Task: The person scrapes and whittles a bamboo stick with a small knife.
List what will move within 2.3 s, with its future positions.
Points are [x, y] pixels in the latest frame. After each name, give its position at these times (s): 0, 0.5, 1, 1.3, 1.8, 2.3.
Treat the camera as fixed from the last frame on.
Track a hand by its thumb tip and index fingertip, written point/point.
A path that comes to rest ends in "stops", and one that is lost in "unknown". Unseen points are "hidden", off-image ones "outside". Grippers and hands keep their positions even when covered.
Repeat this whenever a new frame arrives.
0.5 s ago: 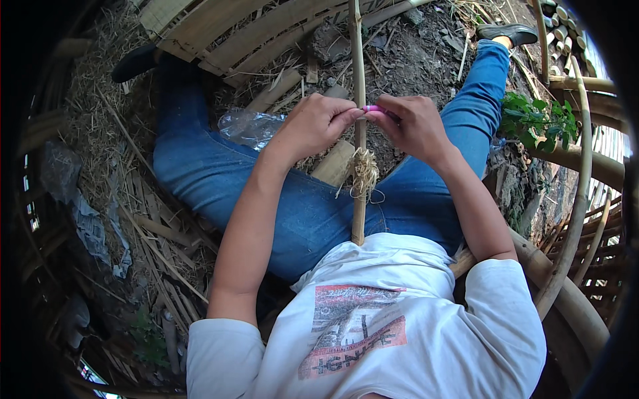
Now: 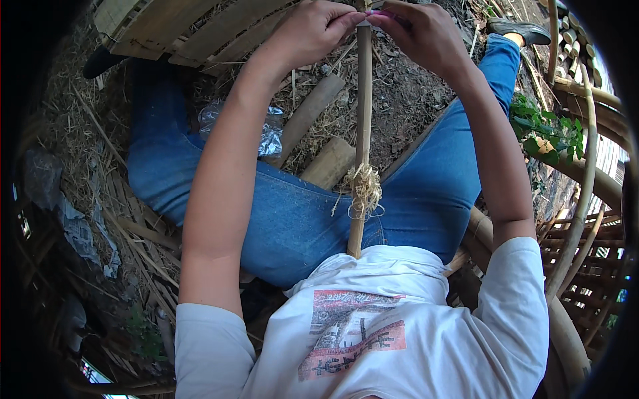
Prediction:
small pink-handled knife: [375, 15] [377, 13] [378, 27] [376, 39] [375, 59] [370, 139]
left hand: [362, 15]/[353, 31] [369, 11]/[357, 27] [366, 28]/[357, 39] [365, 41]/[353, 49] [360, 59]/[349, 63] [358, 140]/[350, 140]
right hand: [375, 18]/[391, 23] [375, 15]/[388, 20] [374, 29]/[387, 35] [375, 42]/[386, 48] [367, 65]/[374, 60] [364, 142]/[380, 139]

